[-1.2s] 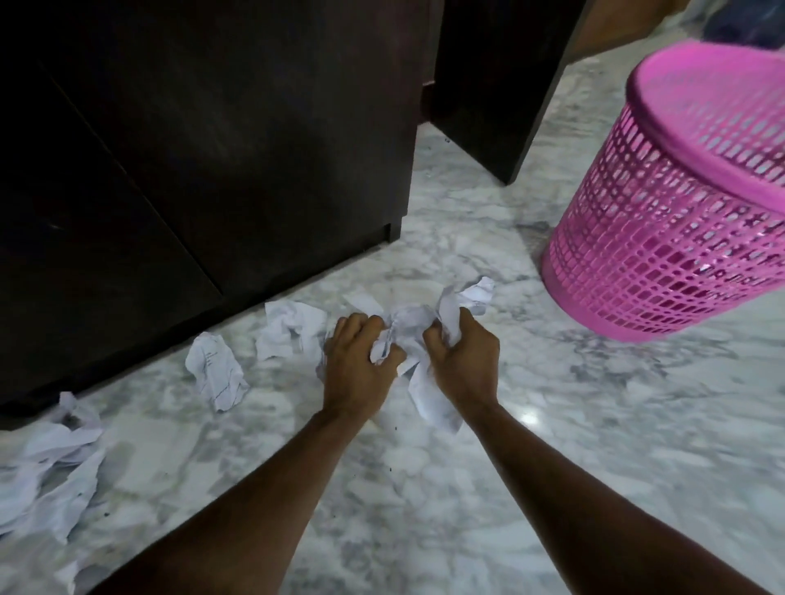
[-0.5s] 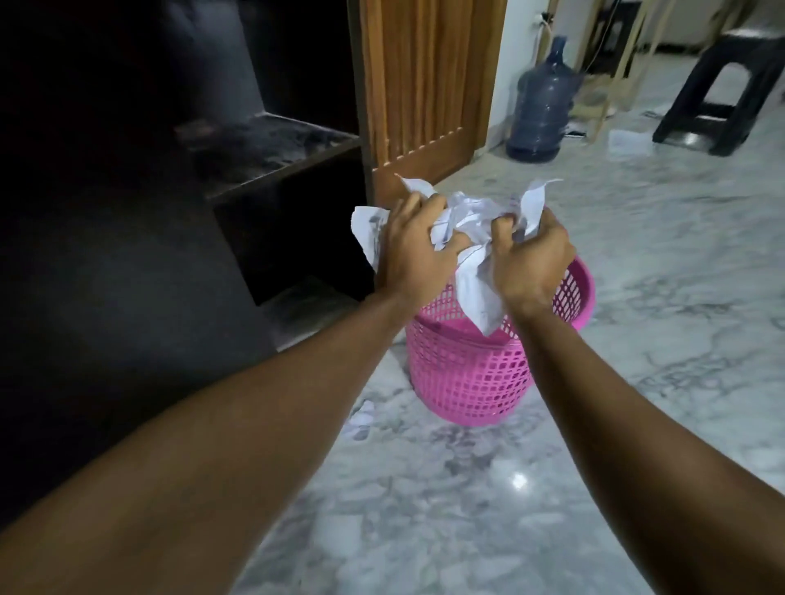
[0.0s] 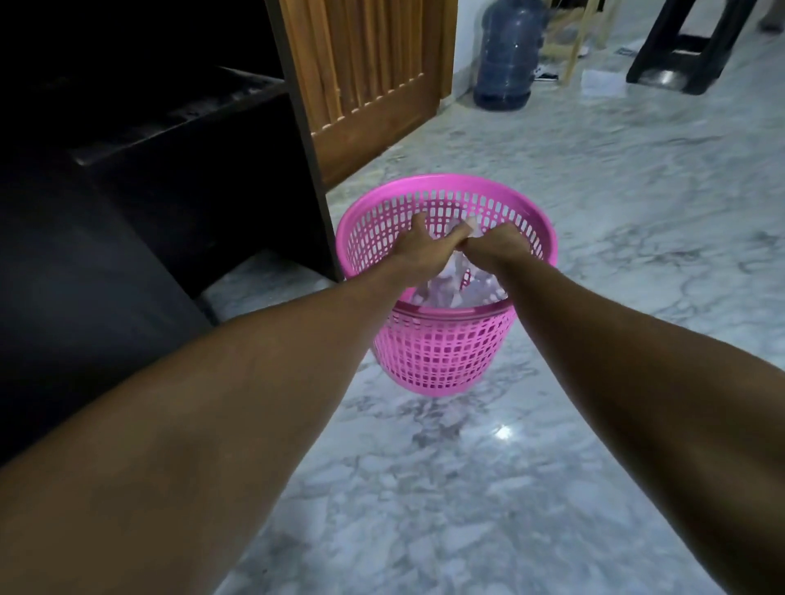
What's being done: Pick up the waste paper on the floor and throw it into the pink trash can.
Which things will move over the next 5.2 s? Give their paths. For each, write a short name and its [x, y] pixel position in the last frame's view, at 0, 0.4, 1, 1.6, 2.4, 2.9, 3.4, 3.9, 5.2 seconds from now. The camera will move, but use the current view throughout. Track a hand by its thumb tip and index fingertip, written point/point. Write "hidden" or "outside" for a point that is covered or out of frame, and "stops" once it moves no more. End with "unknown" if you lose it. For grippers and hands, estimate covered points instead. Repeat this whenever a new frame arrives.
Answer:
crumpled white paper piece: hidden hidden [116, 517] [97, 590] outside outside outside [133, 533] hidden
large crumpled white paper: outside outside outside outside outside outside outside [165, 466] hidden
small white paper scrap: [295, 415] [295, 415] [231, 467] [187, 503] outside outside outside [225, 473] hidden
left hand: [468, 216]/[427, 210] [340, 218]/[335, 214] [139, 522]/[122, 495] [118, 570]/[113, 575] outside outside outside [193, 487]/[165, 509] [367, 275]/[346, 281]
right hand: [457, 232]/[492, 242] [371, 229]/[381, 216] [299, 438]/[303, 429] [183, 496]/[177, 486] outside outside outside [257, 392]/[290, 419] [479, 282]/[498, 294]

